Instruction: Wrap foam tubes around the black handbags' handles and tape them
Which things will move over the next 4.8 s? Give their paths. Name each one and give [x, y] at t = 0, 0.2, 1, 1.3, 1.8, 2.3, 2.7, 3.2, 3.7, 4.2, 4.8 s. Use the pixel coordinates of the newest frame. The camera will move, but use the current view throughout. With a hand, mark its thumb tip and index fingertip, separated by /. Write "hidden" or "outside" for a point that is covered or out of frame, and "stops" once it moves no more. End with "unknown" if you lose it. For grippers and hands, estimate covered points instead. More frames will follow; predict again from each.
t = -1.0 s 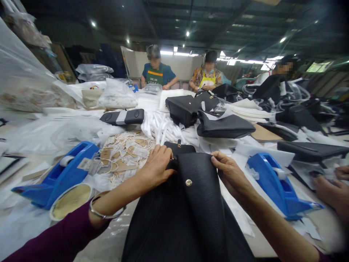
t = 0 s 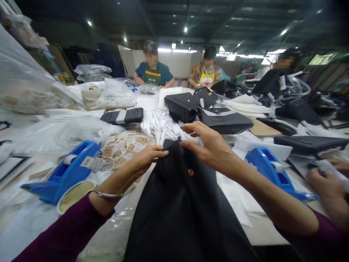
black leather handbag with gold clasp: [185, 204] [180, 206] [171, 186] [181, 186] [186, 190] [198, 179] [201, 183] [204, 181] [210, 179] [206, 181] [202, 181]
right hand: [183, 146]/[179, 135] [163, 166]/[159, 151] [165, 154]/[162, 154] [165, 154]/[166, 155] [164, 159]/[165, 159] [215, 152]/[211, 144] [206, 157]/[207, 150] [209, 147]/[206, 139] [228, 161]/[223, 152] [232, 189]/[220, 179] [214, 166]/[207, 160]

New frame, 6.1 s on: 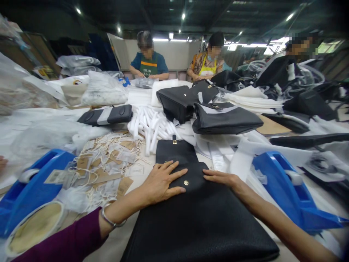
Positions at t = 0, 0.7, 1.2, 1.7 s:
black leather handbag with gold clasp: [191, 204] [188, 206] [184, 209] [183, 221]
left hand: [185, 192]/[188, 171] [185, 184]/[191, 174] [182, 188]/[190, 170] [179, 192]/[190, 180]
right hand: [214, 186]/[205, 179] [190, 191]/[189, 172] [195, 180]/[192, 169] [193, 188]/[187, 187]

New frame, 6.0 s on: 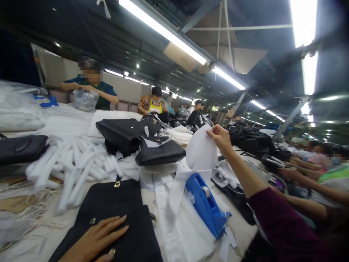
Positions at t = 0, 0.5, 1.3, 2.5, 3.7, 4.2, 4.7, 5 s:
translucent white tissue sheet: [201, 150] [134, 217] [113, 241] [114, 238] [99, 258] [115, 237] [117, 237] [102, 239]
translucent white tissue sheet: [202, 151] [150, 211] [130, 229] [134, 225] [151, 220] [184, 168] [188, 173] [188, 173]
left hand: [110, 255]/[126, 231] [82, 220]/[112, 219] [97, 237]/[105, 215] [97, 223]/[103, 223] [100, 217]/[101, 223] [101, 217]/[105, 217] [98, 218]/[106, 219] [86, 223]/[93, 214]
right hand: [207, 131]/[211, 134] [101, 251]/[95, 255] unknown

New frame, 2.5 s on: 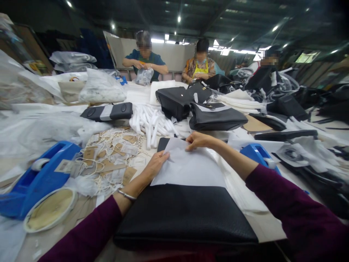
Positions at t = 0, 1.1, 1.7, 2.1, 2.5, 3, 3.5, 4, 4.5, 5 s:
translucent white tissue sheet: [183, 166] [177, 172] [183, 166] [185, 166] [178, 162] [175, 160] [176, 163] [180, 165] [183, 168] [183, 164]
translucent white tissue sheet: [194, 164] [207, 165] [241, 133] [248, 138] stops
left hand: [174, 154]/[175, 156] [175, 151]/[174, 156] [174, 152]/[175, 153] [173, 151]/[176, 154] [167, 152]/[168, 149] [160, 150]/[158, 146] [152, 146]/[155, 133] [178, 164]/[181, 157] [183, 175]/[185, 160] [182, 164]/[185, 158]
right hand: [186, 151]/[191, 149] [207, 145]/[211, 144] [242, 126]/[243, 123] [236, 127]/[233, 126] [184, 191]/[165, 162] [165, 187]/[159, 169] [165, 198]/[161, 175] [190, 168]/[187, 167] [194, 161]/[192, 147] [200, 156]/[192, 153]

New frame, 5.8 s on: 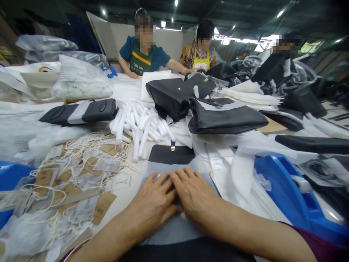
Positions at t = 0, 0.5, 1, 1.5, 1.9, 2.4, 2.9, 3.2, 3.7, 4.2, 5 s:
translucent white tissue sheet: [174, 205] [174, 204] [174, 202] [174, 197] [174, 201] [174, 198] [173, 201] [171, 202] [175, 206] [174, 203] [174, 206]
left hand: [181, 208]/[184, 190] [169, 189]/[164, 179] [167, 199]/[161, 179] [166, 199]/[159, 177] [167, 191]/[158, 177] [164, 181]/[159, 179] [155, 175]/[153, 183] [150, 178]/[159, 172] [167, 182]/[165, 182] [157, 173]/[156, 180] [153, 181]/[156, 184]
right hand: [181, 196]/[170, 176] [181, 193]/[182, 182] [183, 196]/[189, 182] [184, 197]/[188, 182] [184, 193]/[189, 182] [183, 190]/[188, 184] [190, 181]/[173, 176] [187, 183]/[172, 181] [186, 186]/[173, 182] [187, 190]/[180, 183] [186, 190]/[173, 182]

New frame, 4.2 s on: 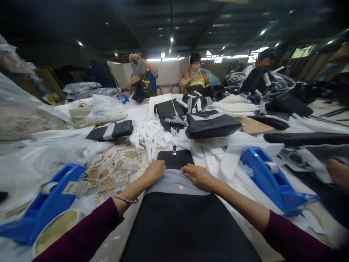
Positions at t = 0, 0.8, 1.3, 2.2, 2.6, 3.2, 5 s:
black leather handbag with gold clasp: [183, 211] [183, 211] [183, 211] [191, 219] [186, 213] [189, 205] [195, 216]
translucent white tissue sheet: [177, 183] [177, 184] [179, 187] [185, 186] [185, 186] [185, 186] [155, 191]
left hand: [165, 167]/[165, 172] [162, 172]/[165, 174] [179, 181]/[178, 173] [179, 197]/[182, 181] [179, 198]/[183, 182] [176, 208]/[187, 203] [161, 230]/[181, 226]
right hand: [186, 176]/[181, 173] [185, 175]/[176, 172] [185, 176]/[178, 173] [180, 158]/[177, 155] [171, 147]/[175, 144] [174, 191]/[178, 185] [180, 205]/[181, 206]

